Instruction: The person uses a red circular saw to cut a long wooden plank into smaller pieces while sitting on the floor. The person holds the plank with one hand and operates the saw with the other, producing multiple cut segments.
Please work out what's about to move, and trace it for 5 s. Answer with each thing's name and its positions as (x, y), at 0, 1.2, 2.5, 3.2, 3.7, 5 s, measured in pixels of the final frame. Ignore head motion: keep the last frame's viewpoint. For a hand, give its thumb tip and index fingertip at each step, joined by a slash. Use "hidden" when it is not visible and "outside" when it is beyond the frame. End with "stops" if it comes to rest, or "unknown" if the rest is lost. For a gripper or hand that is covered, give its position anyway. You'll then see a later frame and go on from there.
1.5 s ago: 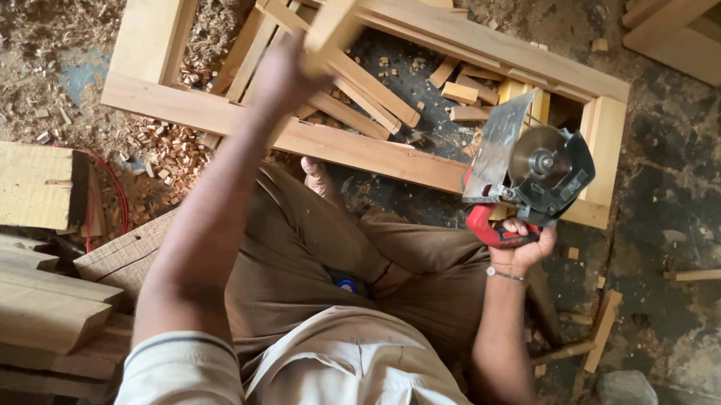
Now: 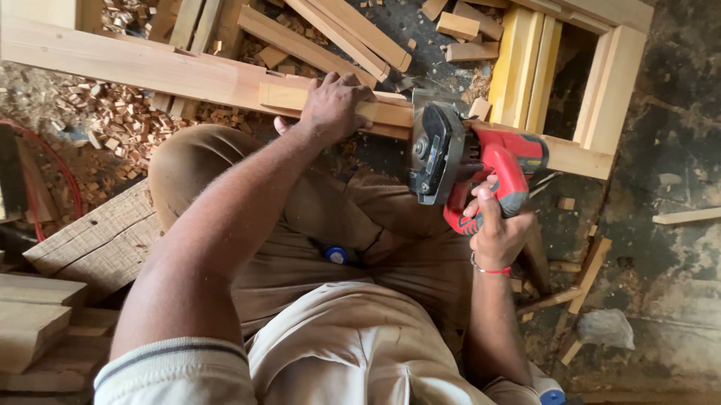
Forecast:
red circular saw: (467, 161) (466, 148) (489, 82) (542, 118) (546, 114) (468, 146)
short light wooden strip: (336, 105) (336, 102) (337, 105) (319, 84) (328, 88) (336, 97)
left hand: (369, 128)/(372, 99) (371, 126)/(373, 96) (370, 128)/(372, 98) (315, 61)/(280, 8) (349, 104)/(333, 62) (372, 121)/(371, 91)
right hand: (487, 189)/(494, 174) (485, 177)/(489, 167) (539, 114)/(532, 104) (565, 172)/(551, 165) (570, 172)/(554, 164) (487, 178)/(491, 167)

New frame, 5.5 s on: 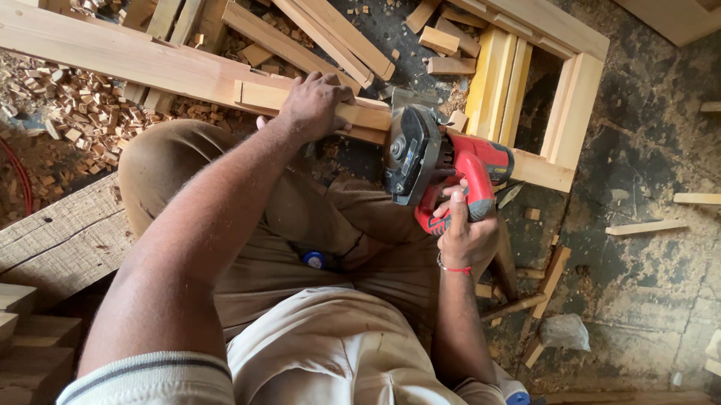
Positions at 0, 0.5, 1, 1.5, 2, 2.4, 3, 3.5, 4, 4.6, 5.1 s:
red circular saw: (442, 161) (440, 154) (440, 151) (441, 144) (439, 117) (494, 115) (478, 156) (484, 155) (483, 165) (484, 161) (513, 190)
short light wooden strip: (313, 107) (311, 107) (311, 106) (311, 106) (308, 109) (310, 107) (288, 111) (277, 110) (287, 109) (267, 96) (246, 91)
left hand: (349, 132)/(349, 101) (349, 134)/(348, 101) (349, 134)/(348, 101) (349, 134)/(348, 102) (347, 137)/(347, 106) (344, 134)/(346, 103) (313, 132)/(316, 101) (295, 132)/(294, 94) (297, 131)/(296, 96) (282, 120)/(280, 82) (259, 116)/(251, 76)
right hand: (460, 192)/(464, 180) (456, 184)/(461, 175) (457, 184)/(462, 171) (458, 173)/(466, 158) (463, 142)/(472, 126) (534, 165)/(525, 147) (511, 207)/(503, 187) (508, 210)/(490, 195) (461, 209)/(460, 208) (471, 211)/(468, 215) (485, 235)/(485, 236)

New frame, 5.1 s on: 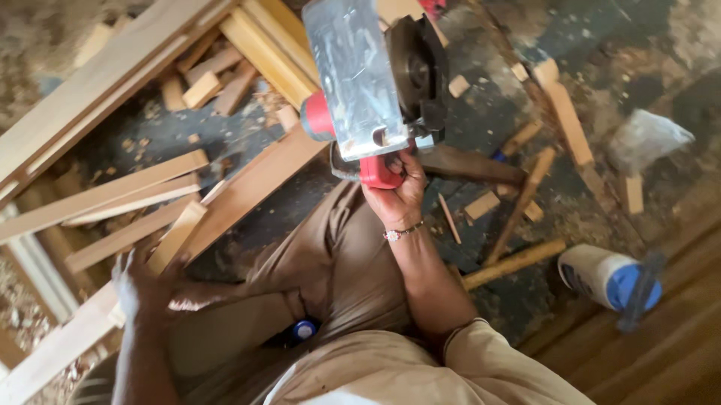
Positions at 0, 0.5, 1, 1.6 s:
red circular saw: (372, 90) (542, 50) hidden hidden
short light wooden strip: (161, 259) (154, 262) (130, 264) (203, 189)
left hand: (185, 261)/(155, 248) (175, 263)/(143, 253) (157, 268)/(127, 267) (221, 194)/(207, 170)
right hand: (401, 148)/(404, 147) (550, 70)/(544, 63) (648, 50)/(638, 43) (436, 143)/(436, 138)

